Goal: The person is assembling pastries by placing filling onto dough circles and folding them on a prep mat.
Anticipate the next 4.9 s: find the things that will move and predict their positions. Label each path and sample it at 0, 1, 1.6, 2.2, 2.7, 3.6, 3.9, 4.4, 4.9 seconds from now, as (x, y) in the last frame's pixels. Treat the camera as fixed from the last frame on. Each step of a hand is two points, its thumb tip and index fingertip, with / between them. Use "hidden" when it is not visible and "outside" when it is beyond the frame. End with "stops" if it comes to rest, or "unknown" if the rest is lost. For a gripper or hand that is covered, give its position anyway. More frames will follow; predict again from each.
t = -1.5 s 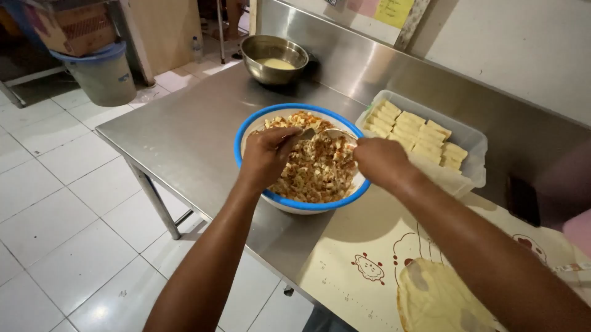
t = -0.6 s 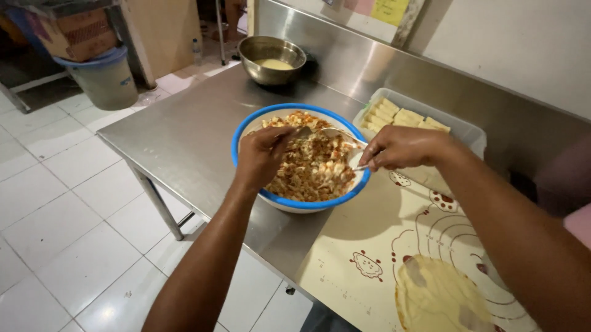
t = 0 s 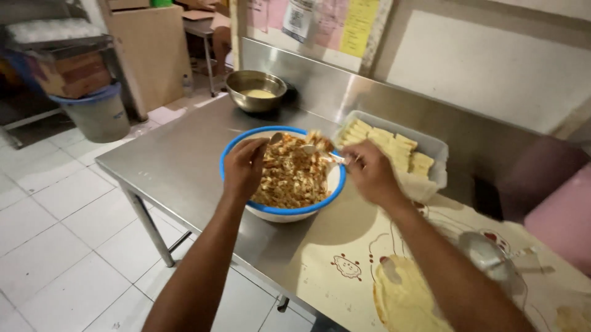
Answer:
metal spoon: (270, 143) (252, 137) (252, 139) (256, 137) (305, 187) (443, 328) (442, 331) outside (407, 317)
metal fork: (336, 155) (317, 181) (340, 186) (369, 192) (467, 328) outside outside (460, 327) outside
left hand: (264, 144)/(267, 140) (246, 142)/(246, 135) (247, 143)/(249, 135) (246, 145)/(248, 140) (247, 142)/(247, 141) outside outside outside (386, 326)/(396, 325)
right hand: (347, 157)/(342, 152) (327, 189)/(328, 190) (301, 183)/(306, 190) (378, 193)/(371, 190) (475, 331)/(465, 325) outside outside outside outside

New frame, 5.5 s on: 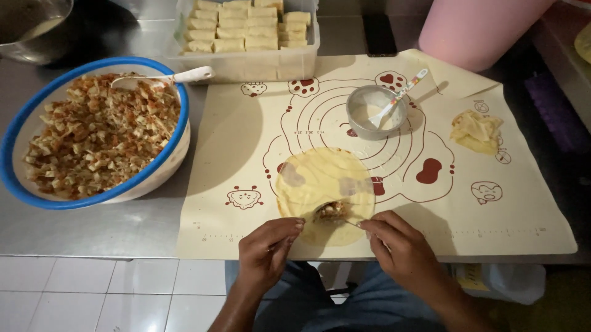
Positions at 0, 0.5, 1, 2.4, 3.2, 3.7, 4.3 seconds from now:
metal spoon: (306, 221) (293, 229) (285, 227) (118, 235) (114, 259) (89, 271) (289, 254)
metal fork: (356, 224) (373, 208) (381, 224) (206, 115) (168, 118) (186, 99) (367, 204)
left hand: (293, 234)/(300, 230) (267, 245)/(276, 244) (268, 242)/(277, 236) (124, 284)/(105, 279) (126, 302)/(105, 292) (90, 323)/(69, 313) (270, 311)/(288, 286)
right hand: (369, 235)/(359, 225) (392, 222)/(382, 209) (396, 233)/(388, 227) (207, 119)/(194, 114) (164, 123)/(174, 123) (159, 95)/(175, 96) (376, 210)/(364, 199)

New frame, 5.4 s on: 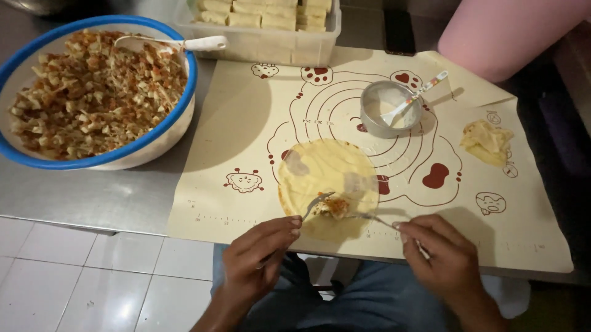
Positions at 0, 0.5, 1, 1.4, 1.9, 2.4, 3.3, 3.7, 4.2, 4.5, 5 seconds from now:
metal spoon: (306, 214) (315, 224) (279, 213) (133, 152) (116, 124) stops
metal fork: (383, 222) (381, 216) (365, 216) (226, 113) (150, 120) (153, 114) stops
thin yellow dough wrapper: (328, 189) (328, 189) (328, 189) (328, 189) (328, 189) (328, 189) (325, 197) (322, 193) (316, 189) (320, 186) (314, 175)
left hand: (289, 242)/(295, 235) (295, 262)/(313, 243) (262, 250)/(268, 244) (127, 181)/(139, 174) (73, 135)/(110, 88) (384, 182)/(400, 184) (373, 181)/(391, 188) (357, 174)/(363, 183) (326, 181)/(333, 183) (312, 179)/(323, 178) (281, 174)/(273, 179)
right hand: (404, 235)/(399, 224) (400, 227)/(393, 219) (384, 225)/(378, 218) (276, 135)/(249, 113) (184, 166)/(176, 129) (407, 223)/(417, 205) (356, 214)/(364, 214) (351, 214)/(358, 213) (335, 217)/(338, 212) (339, 238)/(342, 232) (308, 223)/(305, 227)

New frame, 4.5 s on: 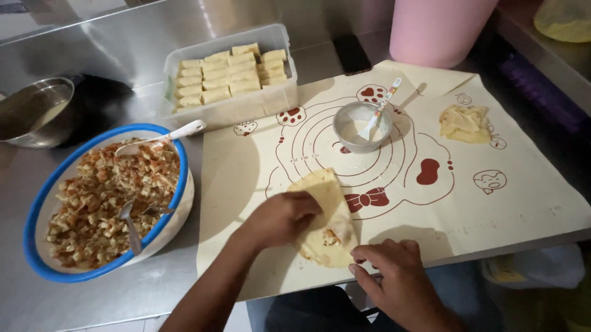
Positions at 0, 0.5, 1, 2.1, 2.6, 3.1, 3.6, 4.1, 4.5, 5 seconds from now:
thin yellow dough wrapper: (323, 221) (315, 213) (319, 210) (329, 208) (337, 215) stops
left hand: (312, 219)/(322, 215) (285, 222)/(279, 228) (286, 212)/(285, 203) (300, 191)/(307, 174) (319, 186)/(330, 172) (329, 137)/(327, 128) (267, 137)/(265, 133) (270, 150)/(270, 140) (283, 165)/(284, 151) (295, 180)/(293, 158)
right hand: (354, 268)/(355, 261) (320, 263)/(318, 268) (328, 258)/(323, 260) (340, 252)/(336, 233) (344, 255)/(341, 234) (385, 231)/(380, 220) (344, 197)/(340, 185) (335, 195)/(336, 190) (334, 194)/(337, 189) (338, 188)/(335, 180)

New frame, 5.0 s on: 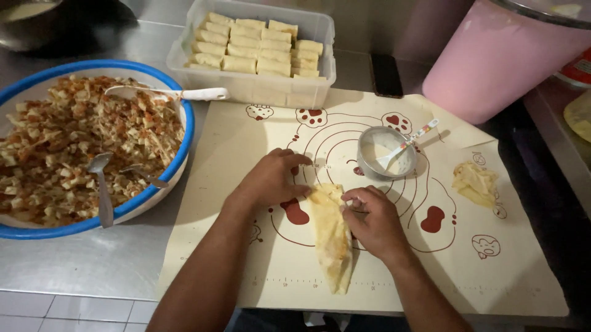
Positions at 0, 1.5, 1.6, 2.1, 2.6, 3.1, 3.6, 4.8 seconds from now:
left hand: (304, 188)/(308, 163) (299, 166)/(305, 148) (300, 167)/(306, 149) (300, 164)/(305, 146) (300, 163)/(304, 145) (298, 161)/(300, 143) (288, 145)/(291, 126) (304, 299)/(308, 279)
right hand: (345, 210)/(344, 200) (386, 166)/(382, 156) (386, 162)/(381, 153) (384, 154)/(385, 131) (380, 193)/(337, 188) (369, 173)/(335, 175) (355, 172)/(317, 176) (398, 194)/(344, 179)

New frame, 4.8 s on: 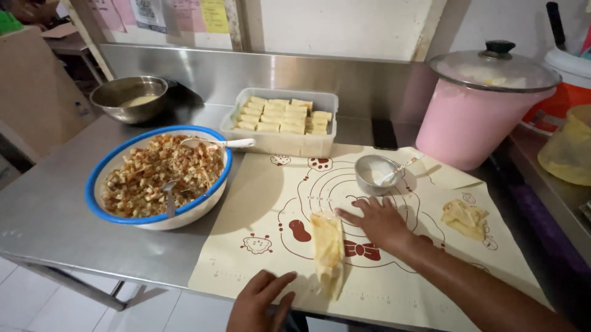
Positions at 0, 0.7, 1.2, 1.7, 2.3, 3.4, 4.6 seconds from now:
thin yellow dough wrapper: (328, 252) (327, 253) (325, 248) (327, 245) (328, 245) (327, 239) (330, 236)
left hand: (291, 292)/(295, 275) (323, 298)/(323, 296) (324, 279)/(326, 275) (323, 251)/(323, 248) (321, 250)/(324, 241) (323, 255)/(325, 250) (320, 247)/(327, 234)
right hand: (382, 222)/(337, 210) (341, 306)/(337, 296) (337, 282)/(338, 276) (339, 254)/(335, 241) (331, 275)/(328, 255) (329, 268)/(324, 248) (336, 247)/(331, 235)

